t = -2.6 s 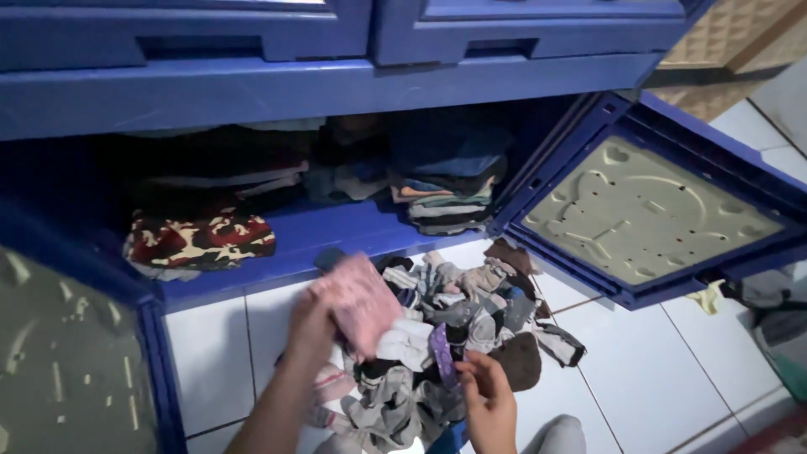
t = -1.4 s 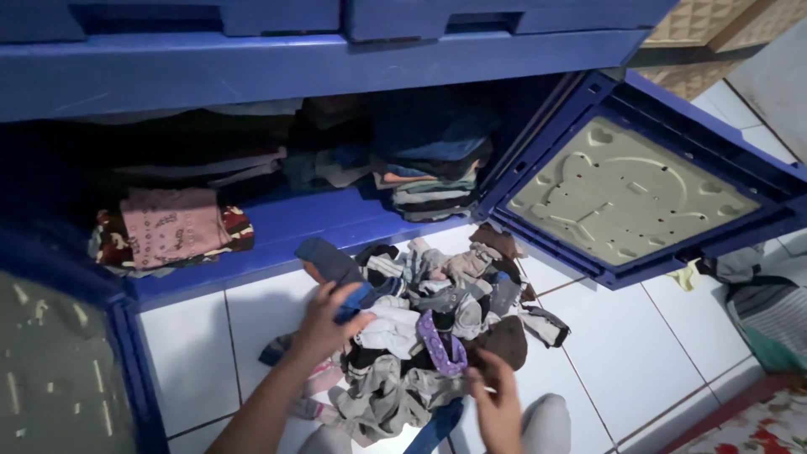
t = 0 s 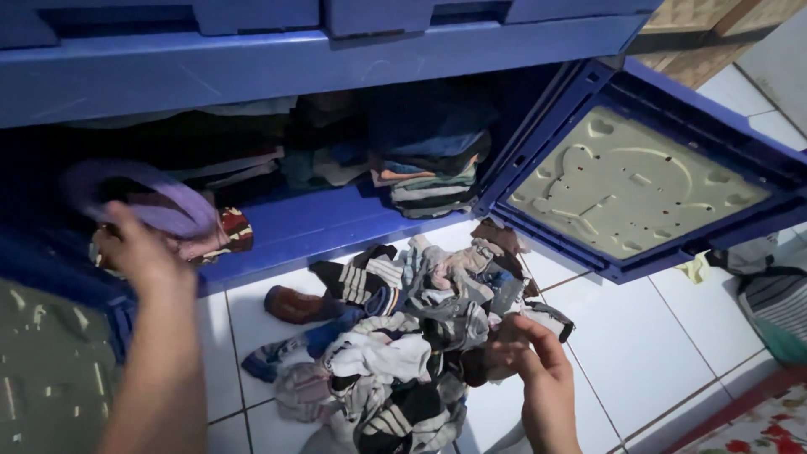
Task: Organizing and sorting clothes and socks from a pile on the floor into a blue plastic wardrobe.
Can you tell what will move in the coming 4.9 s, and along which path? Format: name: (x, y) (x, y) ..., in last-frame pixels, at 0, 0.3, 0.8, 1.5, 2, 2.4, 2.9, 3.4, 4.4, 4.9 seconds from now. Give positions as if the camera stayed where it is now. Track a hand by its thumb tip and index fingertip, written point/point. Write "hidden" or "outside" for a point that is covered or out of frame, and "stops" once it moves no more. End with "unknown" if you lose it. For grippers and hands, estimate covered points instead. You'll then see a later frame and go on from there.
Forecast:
bunch of mixed socks: (397, 347) (397, 347) (416, 354) (431, 336) (424, 365) (420, 357) (417, 300) (415, 304) (379, 332) (382, 341)
dark brown sock: (482, 362) (482, 362) (482, 362) (502, 363) (489, 337) (484, 326) (484, 326) (484, 326) (490, 355) (494, 372)
left hand: (128, 213)/(116, 219) (265, 293)/(265, 292) (382, 418)/(393, 377) (344, 314)/(328, 290) (380, 393)/(381, 321) (389, 424)/(408, 399) (383, 307)/(361, 269) (366, 314)/(356, 289) (337, 343)/(321, 310) (343, 343)/(322, 309)
right hand: (516, 354)/(514, 324) (523, 357)/(523, 339) (442, 337)/(469, 286) (524, 328)/(540, 300) (479, 390)/(486, 334) outside/(440, 407) (534, 305)/(529, 294) (534, 345)/(530, 336) (408, 362)/(411, 336) (535, 342)/(538, 327)

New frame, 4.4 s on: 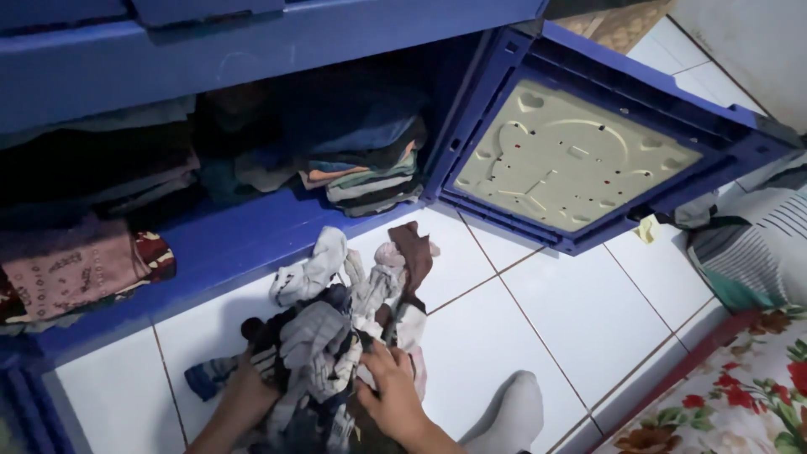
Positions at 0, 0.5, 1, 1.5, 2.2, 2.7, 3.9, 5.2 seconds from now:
bunch of mixed socks: (325, 359) (337, 362) (347, 362) (354, 352) (356, 352) (332, 350) (357, 355) (350, 355)
bright blue sock: outside outside outside outside outside (511, 339) hidden hidden
dark brown sock: (447, 367) (451, 387) (424, 409) (424, 409) (424, 409) (424, 409) hidden hidden
left hand: (285, 374)/(264, 340) (290, 373)/(264, 339) (288, 376)/(269, 341) (280, 367)/(264, 340) (331, 417)/(314, 355) (239, 377)/(222, 359) (355, 449)/(339, 413) (290, 406)/(225, 375)
right hand: (361, 386)/(362, 358) (492, 347)/(493, 331) (376, 440)/(366, 405) (383, 451)/(364, 394) outside (514, 349)/(525, 347) (433, 396)/(439, 377) (336, 406)/(319, 368)

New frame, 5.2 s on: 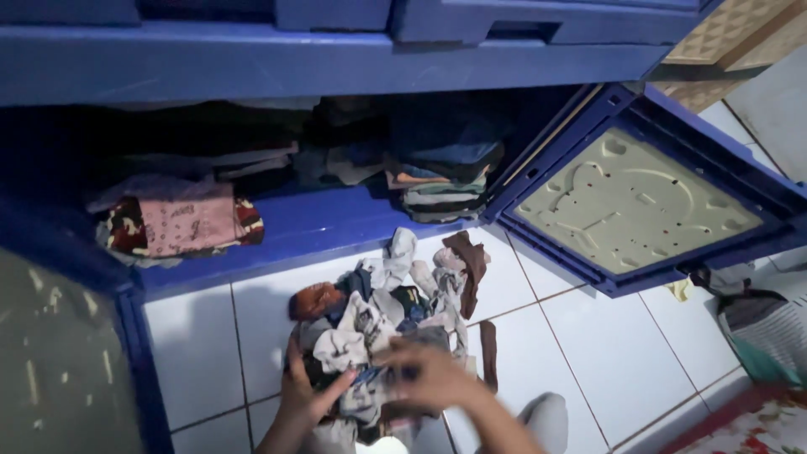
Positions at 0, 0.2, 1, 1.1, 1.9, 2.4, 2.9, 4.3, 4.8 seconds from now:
bunch of mixed socks: (378, 347) (379, 341) (383, 358) (390, 361) (407, 370) stops
long reddish-brown sock: (469, 265) (469, 258) (429, 270) (472, 271) (551, 300) stops
light grey sock: (393, 261) (393, 261) (415, 282) (446, 285) hidden hidden (536, 301) stops
white printed sock with black toe: hidden hidden hidden hidden (455, 379) (529, 311) (518, 235) (504, 383) (492, 362)
white printed sock with black toe: (349, 340) (357, 339) (369, 347) (373, 346) (394, 329) (408, 318) stops
left hand: (350, 374)/(293, 336) (347, 377)/(288, 337) (357, 380)/(314, 328) (360, 375)/(317, 318) (438, 340)/(463, 333) (500, 245)/(501, 251) (498, 211)/(512, 216) (488, 375)/(504, 360) (483, 394)/(494, 352)
right hand: (398, 381)/(385, 345) (467, 277)/(467, 274) (434, 301)/(429, 295) (475, 302)/(469, 298) (471, 338)/(453, 321) (530, 284)/(550, 270) (531, 243)/(532, 233) (504, 362)/(485, 354) (542, 343)/(522, 351)

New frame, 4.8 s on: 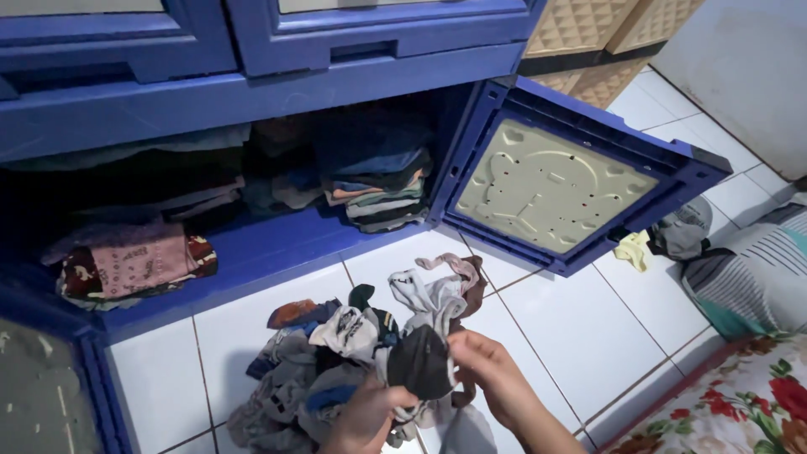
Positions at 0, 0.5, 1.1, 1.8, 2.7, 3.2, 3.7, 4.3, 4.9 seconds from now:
white printed sock with black toe: (416, 363) (432, 376) (418, 349) (417, 330) (430, 374) (457, 346) stops
white printed sock with black toe: (345, 332) (345, 332) (345, 332) hidden (348, 338) (416, 368) (422, 391) (426, 386) (444, 443)
left hand: (408, 396)/(420, 353) (435, 379)/(440, 360) (412, 357)/(419, 339) (352, 335)/(361, 333) (340, 341)/(330, 332) (430, 391)/(408, 374) (387, 361)/(397, 358) (406, 354)/(420, 349) (420, 399)/(438, 393)
right hand: (464, 337)/(449, 348) (458, 345)/(447, 347) (467, 333)/(449, 341) (511, 318)/(500, 316) (487, 359)/(476, 354) (434, 369)/(422, 376) (446, 383)/(440, 376) (457, 372)/(438, 362) (418, 418)/(406, 419)

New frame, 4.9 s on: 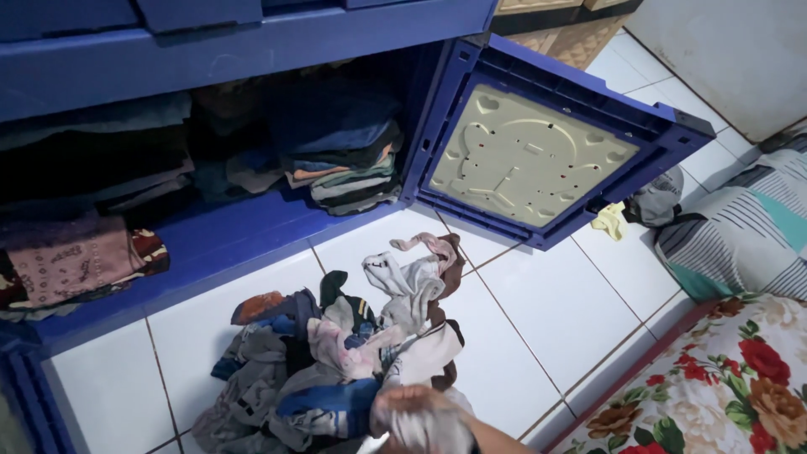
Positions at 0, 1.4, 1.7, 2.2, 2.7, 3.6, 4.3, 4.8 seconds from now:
white printed sock with black toe: (425, 356) (425, 356) (425, 356) (427, 353) (488, 277) (425, 312) (406, 329) (417, 311)
white printed sock with black toe: (426, 426) (405, 332) (390, 332) (368, 336) (371, 341) (364, 340) (368, 310) (388, 317)
left hand: (400, 387)/(419, 379) (339, 349)/(346, 337) (311, 349)/(301, 338) (306, 364)/(311, 325) (313, 351)/(319, 338) (322, 370)/(316, 353) (419, 349)/(409, 301) (432, 279)/(430, 258)
right hand: (399, 403)/(387, 404) (502, 293)/(487, 304) (485, 269)/(477, 284) (398, 403)/(406, 389) (498, 280)/(491, 280) (407, 317)/(413, 305) (439, 329)/(449, 279) (434, 280)/(445, 226)

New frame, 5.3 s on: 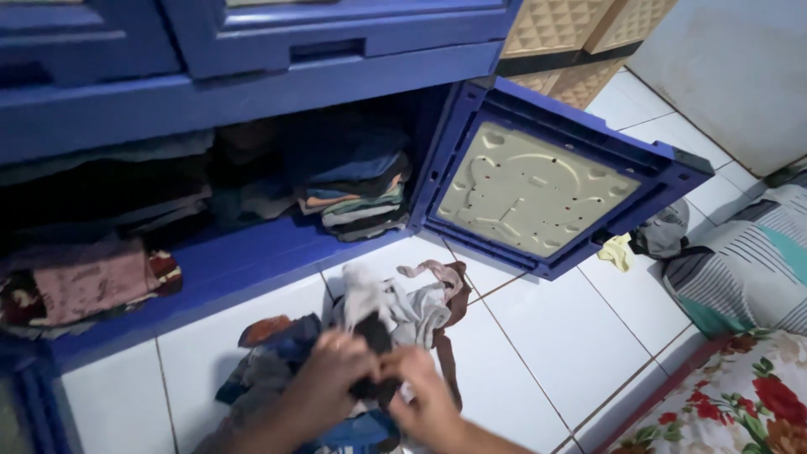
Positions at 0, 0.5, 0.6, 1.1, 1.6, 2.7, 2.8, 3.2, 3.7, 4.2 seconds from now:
white printed sock with black toe: (371, 322) (346, 367) (343, 362) (344, 371) (345, 323) (348, 388) (350, 390) (349, 389) (344, 386) (342, 385)
white printed sock with black toe: (366, 330) (345, 374) (343, 372) (342, 382) (349, 405) (346, 411) (348, 409) (348, 405) (344, 395) (343, 393)
left hand: (355, 397)/(370, 379) outside/(341, 432) outside/(335, 433) outside outside/(335, 453) outside outside outside unknown
right hand: (390, 389)/(388, 373) (369, 452)/(366, 439) (376, 422)/(375, 415) outside/(359, 448) (393, 358)/(384, 342) (380, 393)/(377, 387) (377, 354)/(385, 344) (375, 343)/(370, 330) (375, 440)/(357, 418) outside/(361, 451)

